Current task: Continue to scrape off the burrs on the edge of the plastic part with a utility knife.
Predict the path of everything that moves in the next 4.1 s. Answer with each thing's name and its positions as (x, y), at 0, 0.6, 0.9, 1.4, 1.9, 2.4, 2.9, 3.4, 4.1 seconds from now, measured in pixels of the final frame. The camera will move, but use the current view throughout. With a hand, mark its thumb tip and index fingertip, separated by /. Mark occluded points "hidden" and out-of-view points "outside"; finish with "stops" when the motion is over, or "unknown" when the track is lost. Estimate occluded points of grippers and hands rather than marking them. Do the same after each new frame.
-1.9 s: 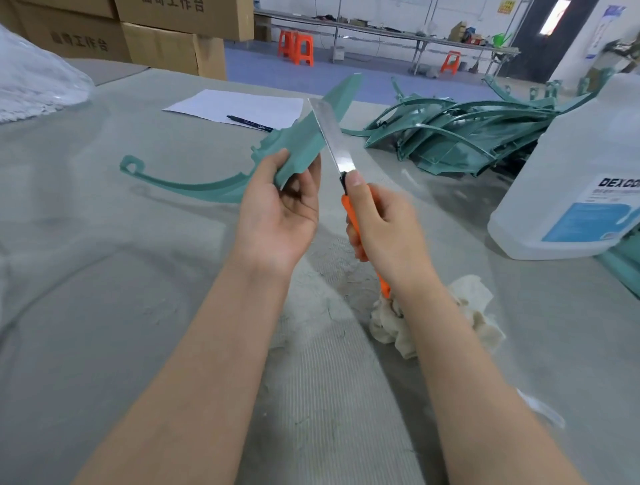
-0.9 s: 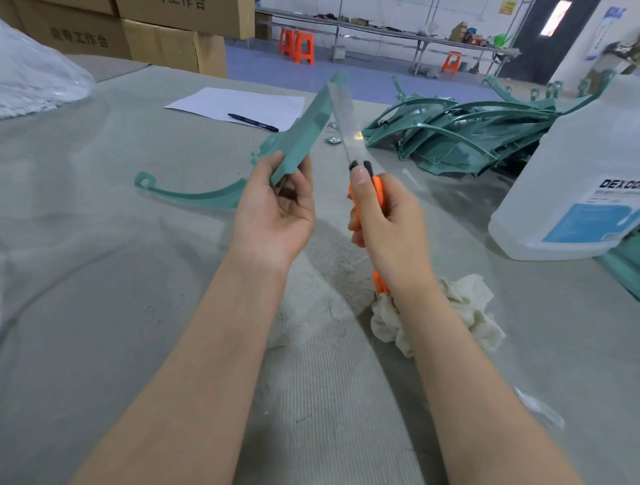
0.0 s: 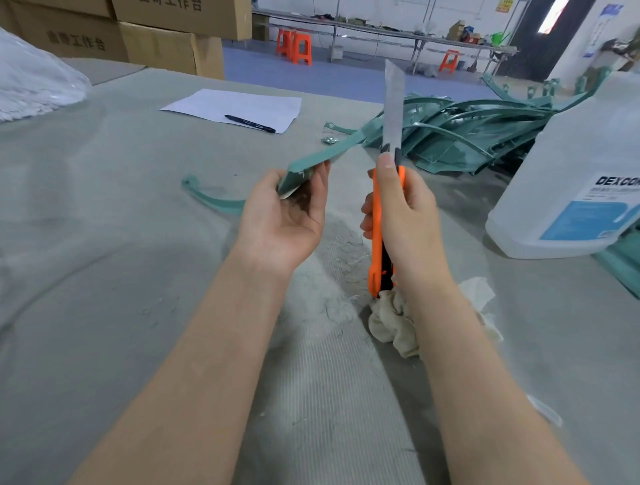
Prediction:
curved teal plastic part: (298, 168) (299, 162) (299, 161) (287, 162) (292, 159) (299, 152) (272, 161) (266, 157) (255, 153)
orange utility knife: (387, 180) (361, 187) (359, 186) (329, 192) (339, 189) (318, 204) (373, 177) (371, 187) (393, 196)
left hand: (305, 165)/(324, 158) (308, 150)/(325, 150) (307, 148)/(324, 153) (299, 156)/(302, 158) (299, 150)/(307, 151) (294, 152)/(298, 153) (302, 160)/(305, 159) (305, 162)/(313, 159) (286, 159)/(285, 154)
right hand: (385, 152)/(371, 188) (363, 163)/(348, 205) (359, 164)/(349, 210) (327, 174)/(332, 220) (337, 170)/(338, 215) (307, 189)/(324, 231) (336, 178)/(343, 191) (333, 180)/(332, 188) (359, 185)/(364, 193)

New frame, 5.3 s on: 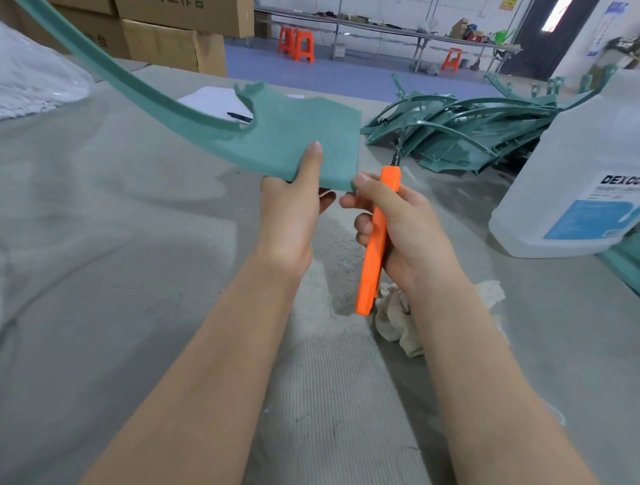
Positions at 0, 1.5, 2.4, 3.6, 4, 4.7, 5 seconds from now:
curved teal plastic part: (270, 135) (236, 191) (242, 180) (242, 181) (244, 179) (255, 165) (276, 161)
orange utility knife: (385, 195) (352, 184) (358, 186) (352, 191) (359, 189) (406, 183) (411, 181)
left hand: (313, 147)/(320, 141) (292, 160)/(302, 154) (284, 158)/(296, 148) (283, 158)/(292, 150) (287, 164)/(299, 152) (295, 159)/(298, 143) (321, 166)/(326, 150)
right hand: (351, 177)/(349, 179) (339, 182)/(344, 161) (347, 178)/(350, 175) (341, 185)/(345, 182) (346, 183)/(353, 175) (373, 172)/(377, 191) (379, 172)/(373, 186)

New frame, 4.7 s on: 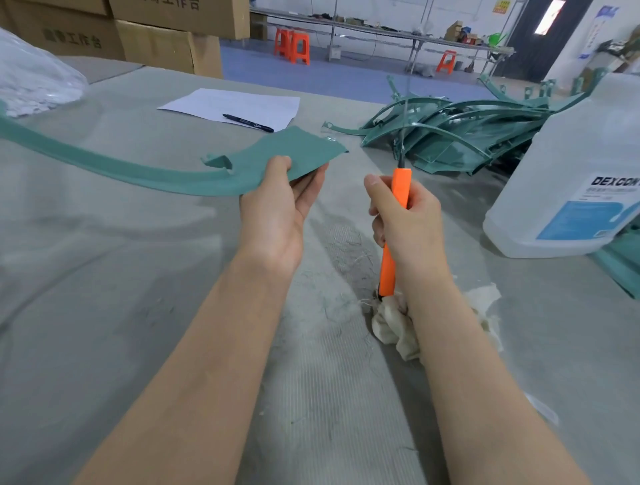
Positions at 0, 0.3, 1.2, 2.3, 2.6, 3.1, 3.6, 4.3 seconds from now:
curved teal plastic part: (250, 167) (271, 163) (243, 178) (240, 184) (237, 187) (242, 187) (234, 188) (234, 190)
orange utility knife: (400, 185) (406, 183) (367, 186) (368, 188) (335, 209) (371, 192) (333, 212) (347, 202)
left hand: (290, 162)/(293, 145) (316, 168)/(321, 152) (285, 163)/(299, 154) (283, 168)/(295, 158) (281, 163)/(294, 149) (283, 172)/(299, 160) (281, 162)/(294, 148) (270, 170)/(290, 159)
right hand: (368, 174)/(372, 192) (374, 174)/(368, 188) (354, 173)/(367, 215) (353, 173)/(376, 217) (314, 196)/(347, 231) (356, 181)/(379, 221) (312, 201)/(344, 234) (329, 191)/(354, 229)

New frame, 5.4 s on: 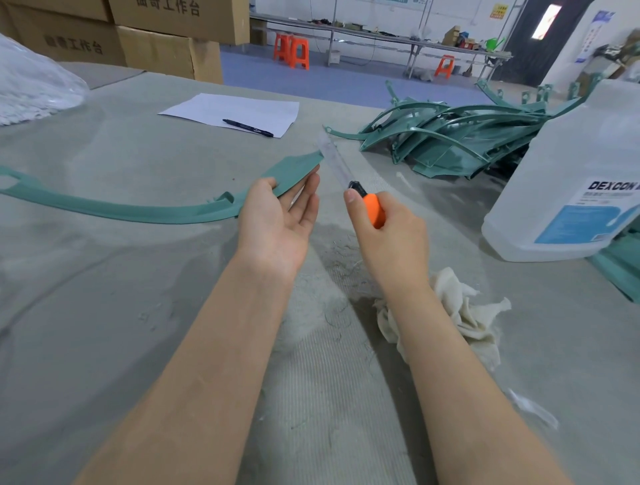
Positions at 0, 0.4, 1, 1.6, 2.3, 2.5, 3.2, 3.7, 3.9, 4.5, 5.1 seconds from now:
orange utility knife: (367, 201) (356, 205) (362, 203) (356, 208) (379, 200) (361, 200) (357, 208) (366, 202) (366, 203) (360, 205) (367, 203)
left hand: (281, 183)/(303, 164) (279, 179)/(295, 166) (292, 173)/(302, 168) (289, 174)/(296, 170) (288, 172)/(298, 161) (283, 175)/(293, 168) (292, 172)/(301, 170) (294, 174)/(308, 166) (295, 175)/(309, 165) (287, 173)/(298, 167) (293, 174)/(307, 166)
right hand: (349, 189)/(372, 228) (340, 191)/(365, 228) (343, 191)/(367, 229) (337, 194)/(363, 233) (365, 182)/(385, 225) (342, 188)/(355, 215) (335, 197)/(364, 235) (343, 190)/(368, 229) (344, 191)/(370, 229) (339, 192)/(368, 231) (345, 189)/(372, 230)

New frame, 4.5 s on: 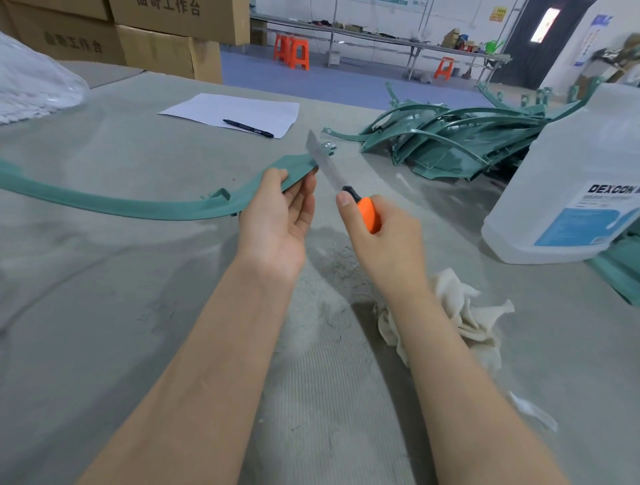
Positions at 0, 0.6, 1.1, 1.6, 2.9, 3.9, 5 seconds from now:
curved teal plastic part: (242, 195) (248, 192) (257, 176) (263, 170) (242, 175) (242, 191) (242, 187)
orange utility knife: (361, 206) (368, 205) (387, 205) (399, 188) (358, 203) (353, 207) (361, 205)
left hand: (288, 174)/(300, 168) (295, 175)/(309, 167) (300, 167)/(309, 154) (305, 168)/(317, 162) (302, 162)/(304, 163) (303, 169)/(310, 168) (297, 169)/(303, 169)
right hand: (340, 193)/(369, 233) (347, 190)/(373, 232) (370, 187)/(392, 231) (377, 164)/(378, 194) (332, 186)/(370, 230) (325, 192)/(365, 232) (336, 189)/(371, 233)

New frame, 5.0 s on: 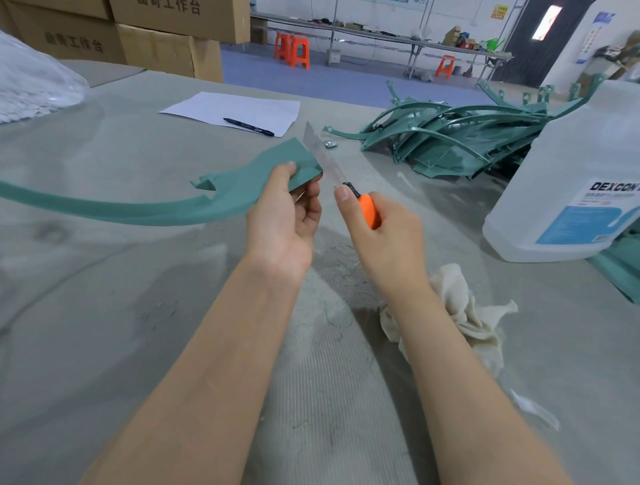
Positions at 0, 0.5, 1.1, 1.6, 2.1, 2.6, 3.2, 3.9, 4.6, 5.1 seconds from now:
curved teal plastic part: (243, 186) (255, 169) (289, 176) (291, 174) (300, 170) (311, 165) (263, 178) (338, 149) (326, 138) (335, 140)
orange utility knife: (362, 203) (357, 201) (354, 207) (358, 205) (364, 202) (402, 188) (369, 192) (420, 197) (481, 173) (424, 208)
left hand: (298, 167)/(303, 167) (298, 148)/(303, 156) (305, 156)/(331, 141) (306, 158)/(333, 142) (315, 154)/(341, 143) (332, 157)/(337, 157) (322, 178)/(328, 189) (339, 178)/(344, 163) (328, 169)/(330, 153) (326, 167)/(332, 149)
right hand: (337, 187)/(372, 231) (344, 187)/(342, 229) (335, 192)/(353, 231) (339, 188)/(359, 231) (346, 183)/(364, 229) (393, 162)/(397, 219) (344, 206)/(353, 203) (394, 166)/(393, 183) (506, 133)/(475, 134) (429, 160)/(418, 212)

